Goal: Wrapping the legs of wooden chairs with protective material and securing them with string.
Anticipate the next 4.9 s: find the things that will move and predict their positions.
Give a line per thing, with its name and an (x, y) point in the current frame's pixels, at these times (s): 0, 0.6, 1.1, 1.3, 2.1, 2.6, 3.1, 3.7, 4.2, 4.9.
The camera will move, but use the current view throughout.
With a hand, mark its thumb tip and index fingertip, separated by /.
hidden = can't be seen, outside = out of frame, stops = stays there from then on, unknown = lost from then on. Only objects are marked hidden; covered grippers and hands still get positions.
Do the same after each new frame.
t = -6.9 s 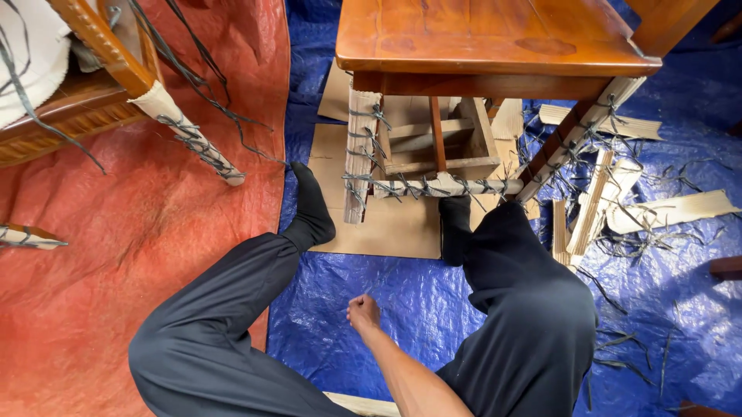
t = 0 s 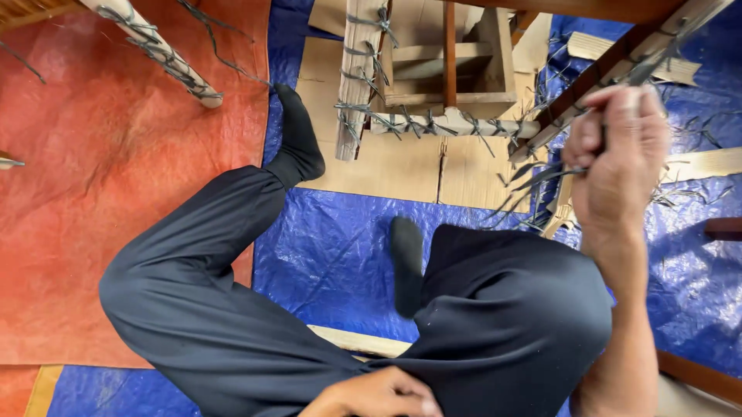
gray plastic string: (545, 176) (422, 200) (428, 190) (419, 177) (446, 171) (386, 154) (350, 135) (334, 153) (336, 159) (337, 149)
gray plastic string: hidden (419, 213) (421, 207) (406, 214) (365, 226) (343, 191) stops
left hand: (427, 408)/(434, 416) (352, 263)/(351, 263) (421, 206)/(411, 179) (417, 203)/(418, 193) (320, 214)/(331, 213) (311, 150)/(315, 128) (324, 117)/(328, 114) (325, 167)/(326, 167) (335, 179)/(334, 176) (330, 145)/(328, 143)
right hand: (626, 90)/(595, 114) (482, 190)/(472, 201) (448, 156)/(425, 159) (434, 161)/(422, 157) (454, 181)/(445, 185) (384, 152)/(379, 153) (394, 161)/(395, 155) (367, 167)/(369, 163) (341, 160)/(342, 149) (349, 159)/(342, 149)

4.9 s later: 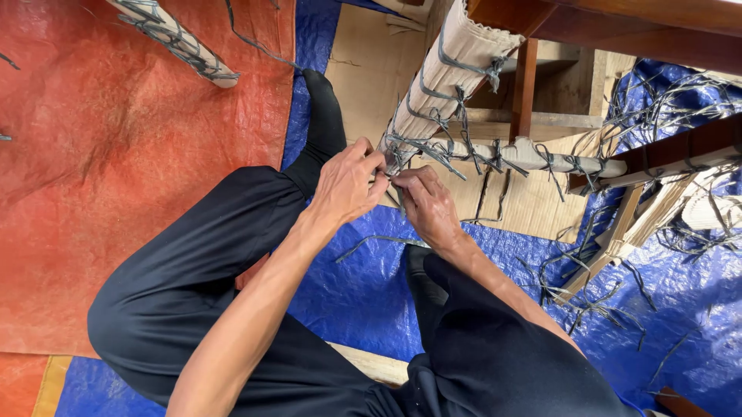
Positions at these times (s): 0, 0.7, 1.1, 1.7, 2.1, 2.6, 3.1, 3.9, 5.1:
gray plastic string: (473, 220) (473, 220) (473, 220) (473, 220) (473, 220) (473, 220) (473, 220) (473, 220) (399, 143)
left hand: (383, 174)/(380, 169) (351, 147)/(366, 155) (349, 141)/(362, 154) (370, 156)/(375, 164) (389, 168)/(387, 170) (386, 170)/(389, 174) (386, 175)/(381, 171) (367, 165)/(364, 156) (362, 133)/(371, 141)
right hand: (402, 190)/(397, 180) (431, 177)/(429, 182) (413, 184)/(418, 172) (416, 172)/(417, 176) (411, 180)/(402, 185) (395, 177)/(392, 188) (397, 179)/(392, 179) (430, 179)/(424, 179) (416, 157)/(414, 157)

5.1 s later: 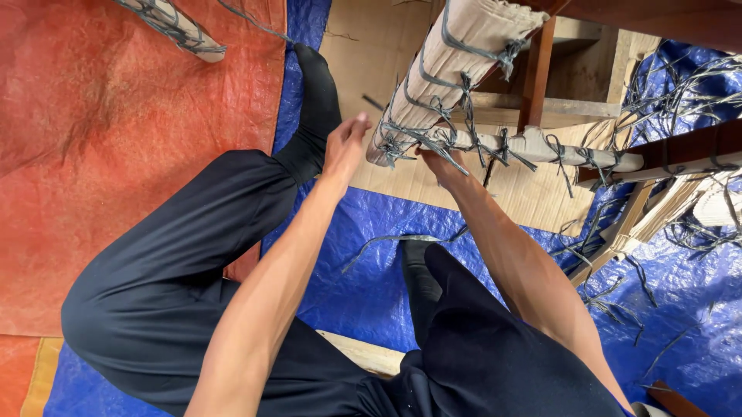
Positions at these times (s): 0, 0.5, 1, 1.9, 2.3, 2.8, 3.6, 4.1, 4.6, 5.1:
gray plastic string: (400, 130) (379, 118) (394, 169) (356, 191) (362, 189) (364, 190) (385, 162) (374, 159) (383, 165) (390, 165)
left hand: (360, 114)/(369, 122) (338, 105)/(347, 107) (339, 169)/(343, 169) (377, 212)/(377, 201) (369, 197)/(370, 189) (371, 168)/(363, 169) (337, 143)/(347, 151) (336, 138)/(344, 147) (350, 148)/(353, 159) (381, 167)/(374, 172)
right hand: (418, 139)/(416, 138) (410, 142)/(408, 140) (403, 194)/(394, 186) (380, 191)/(372, 178) (378, 189)/(370, 180) (380, 191)/(379, 185) (429, 166)/(422, 169) (390, 164)/(417, 155) (407, 165)/(404, 177) (410, 169)/(405, 172)

